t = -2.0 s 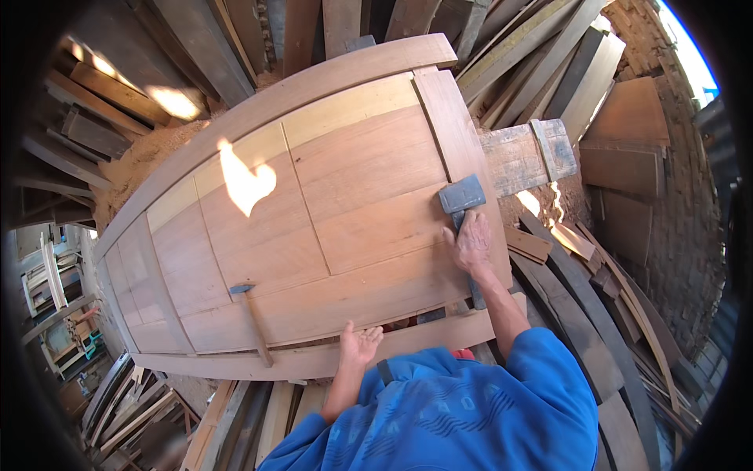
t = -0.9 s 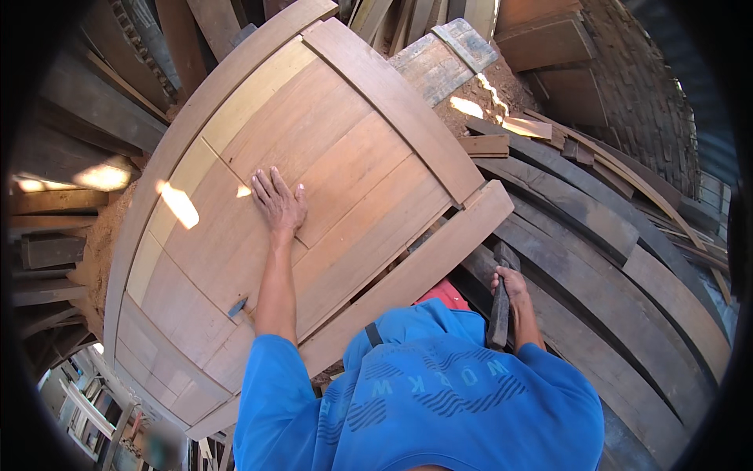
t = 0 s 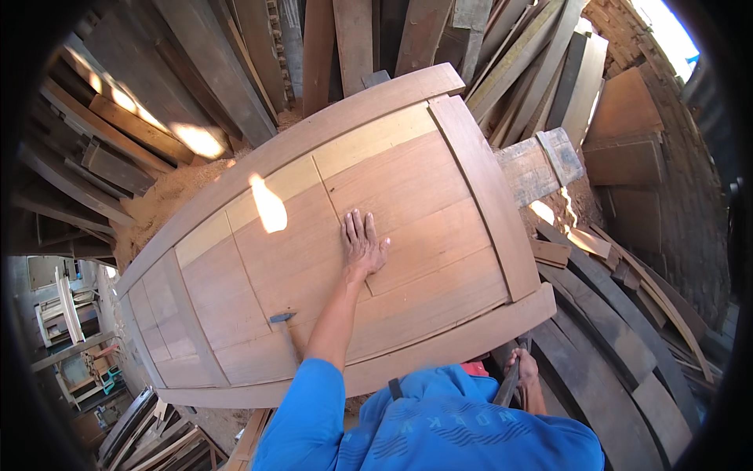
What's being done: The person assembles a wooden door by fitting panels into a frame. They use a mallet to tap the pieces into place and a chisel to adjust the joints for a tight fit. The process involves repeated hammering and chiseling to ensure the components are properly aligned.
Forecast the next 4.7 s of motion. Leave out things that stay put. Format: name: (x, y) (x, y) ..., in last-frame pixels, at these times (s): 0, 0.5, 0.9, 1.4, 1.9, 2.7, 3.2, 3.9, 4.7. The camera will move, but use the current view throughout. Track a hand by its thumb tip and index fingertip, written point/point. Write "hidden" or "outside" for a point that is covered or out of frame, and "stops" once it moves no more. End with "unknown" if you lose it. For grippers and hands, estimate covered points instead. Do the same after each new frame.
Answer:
dark wooden mallet: (518, 365) (519, 364) (526, 367) (525, 365) (524, 367) (527, 366) (532, 361) (483, 256) (439, 254)
long wooden door stile: (238, 179) (260, 160) (265, 161) (254, 168) (255, 172) (255, 172) (254, 174) (236, 186) (236, 186)
left hand: (387, 241)/(366, 214) (327, 144)/(307, 130) (320, 117)/(310, 119) (318, 120)/(308, 122) (326, 125)/(310, 120) (336, 147)/(312, 111) (333, 148)/(310, 114) (284, 204)/(258, 196) (286, 199)/(256, 199)
right hand: (517, 350)/(515, 353) (518, 354)/(515, 357) (523, 359)/(521, 359) (522, 355)/(519, 359) (522, 357)/(518, 359) (528, 356)/(525, 360) (534, 349)/(530, 351) (472, 270)/(477, 261) (427, 263)/(437, 249)

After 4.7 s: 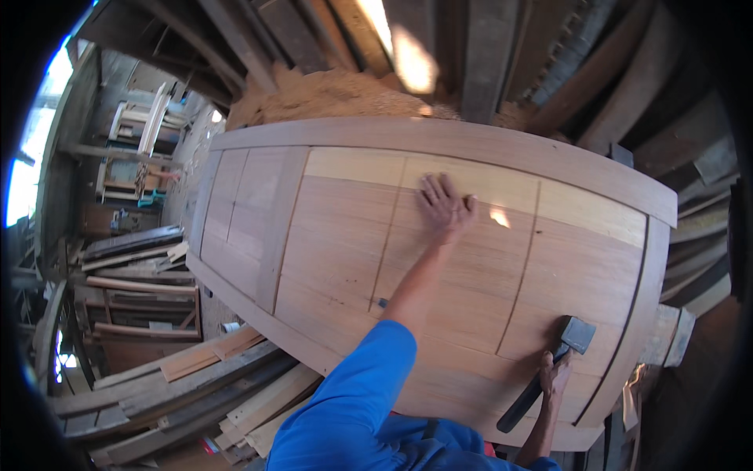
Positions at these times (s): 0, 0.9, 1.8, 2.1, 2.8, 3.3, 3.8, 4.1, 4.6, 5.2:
dark wooden mallet: (560, 353) (549, 345) (525, 299) (413, 168) (358, 106) (352, 108) (354, 109) (354, 87) (359, 92) (353, 108)
left hand: (471, 199)/(440, 174) (340, 209)/(314, 202) (332, 203)/(312, 198) (302, 185)/(297, 184) (315, 175)/(297, 151) (315, 175)/(300, 151) stops
right hand: (547, 354)/(561, 347) (529, 350)/(568, 340) (514, 293)/(528, 292) (406, 176)/(415, 162) (359, 111)/(360, 101) (355, 111)/(355, 103) (359, 111)/(357, 104) (357, 99)/(359, 89) (363, 99)/(364, 91) (356, 112)/(356, 103)

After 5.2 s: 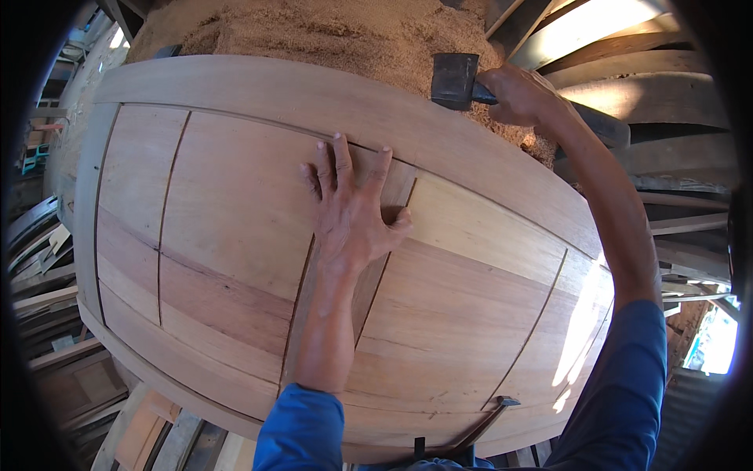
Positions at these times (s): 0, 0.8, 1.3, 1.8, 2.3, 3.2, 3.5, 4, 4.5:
dark wooden mallet: (485, 93) (481, 93) (488, 82) (537, 190) (546, 331) (600, 350) (623, 354) (634, 345) (629, 333)
left hand: (394, 208)/(383, 147) (393, 206)/(381, 148) (395, 208)/(385, 147) (385, 182)/(355, 133) (427, 256)/(395, 220) (372, 223)/(332, 224) (342, 211)/(304, 216) (321, 207)/(284, 215) (317, 208)/(279, 214)
right hand: (495, 107)/(492, 89) (496, 110)/(491, 90) (493, 99)/(486, 80) (530, 209)/(541, 187) (533, 332)/(548, 326) (591, 361)/(591, 353) (617, 359)/(616, 358) (631, 346)/(631, 348) (622, 341)/(630, 338)

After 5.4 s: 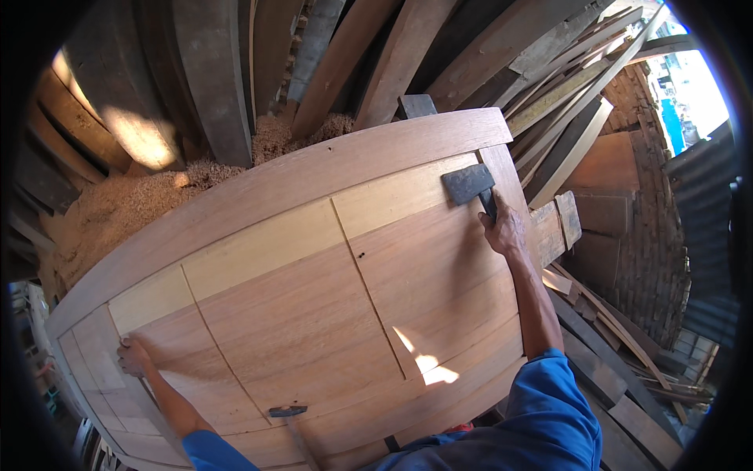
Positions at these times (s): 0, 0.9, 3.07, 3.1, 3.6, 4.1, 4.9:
dark wooden mallet: (485, 200) (487, 243) (409, 333) (408, 335) (336, 355) (254, 377) (255, 382)
left hand: (122, 339)/(120, 350) (129, 340)/(124, 348) (195, 392)/(169, 385) (197, 395)/(170, 388) (196, 393)/(170, 388) (172, 408)/(151, 394) (155, 389)/(138, 376)
right hand: (482, 216)/(495, 190) (482, 255)/(471, 234) (391, 339)/(409, 322) (390, 340)/(407, 323) (316, 348)/(329, 351) (240, 382)/(259, 375) (241, 386)/(263, 383)

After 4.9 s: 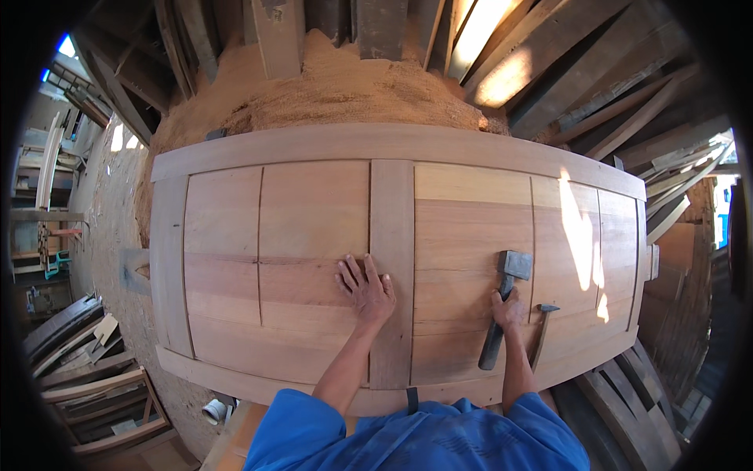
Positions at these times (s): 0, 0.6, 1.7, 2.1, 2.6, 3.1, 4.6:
dark wooden mallet: (507, 290) (429, 260) (351, 243) (342, 251) (326, 254) (351, 237) (575, 345)
left hand: (385, 277)/(364, 256) (377, 276)/(362, 255) (379, 276)/(357, 259) (379, 280)/(361, 263) (380, 274)/(366, 259) (373, 280)/(359, 265) (414, 273)/(380, 278)
right hand: (494, 291)/(507, 294) (420, 278)/(432, 271) (348, 259)/(368, 226) (341, 263)/(358, 231) (324, 267)/(342, 235) (345, 250)/(366, 228) (567, 355)/(566, 354)

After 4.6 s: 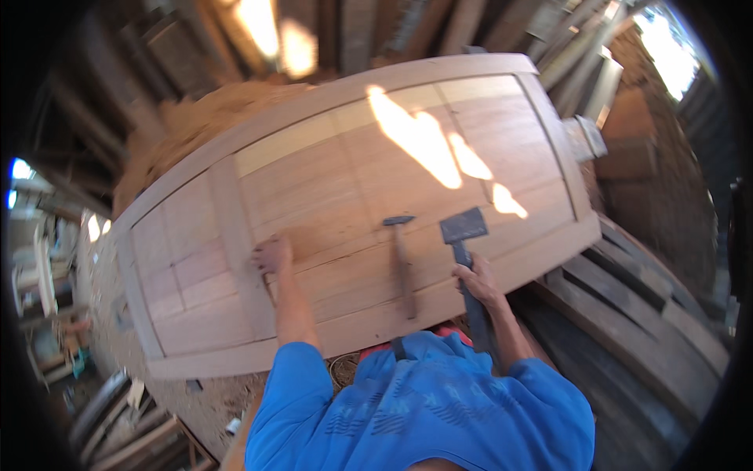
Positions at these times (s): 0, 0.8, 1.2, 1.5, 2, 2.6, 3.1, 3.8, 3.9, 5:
dark wooden mallet: (464, 254) (490, 243) (489, 246) (488, 248) (490, 244) (510, 235) (509, 236) (566, 119) (556, 109) (581, 237)
left hand: (273, 236)/(253, 250) (249, 248)/(243, 257) (246, 249)/(242, 261) (244, 251)/(240, 263) (246, 249)/(242, 263) (467, 155)/(455, 131) (473, 157)/(458, 132) (475, 160)/(462, 134) (474, 160)/(460, 135) (469, 155)/(458, 131)
right hand: (454, 269)/(458, 268) (484, 250)/(486, 255) (489, 256)/(494, 252) (489, 260)/(492, 256) (493, 258)/(495, 252) (513, 249)/(513, 248) (515, 250)/(513, 249) (564, 126)/(564, 129) (557, 116)/(557, 119) (577, 235)/(576, 241)

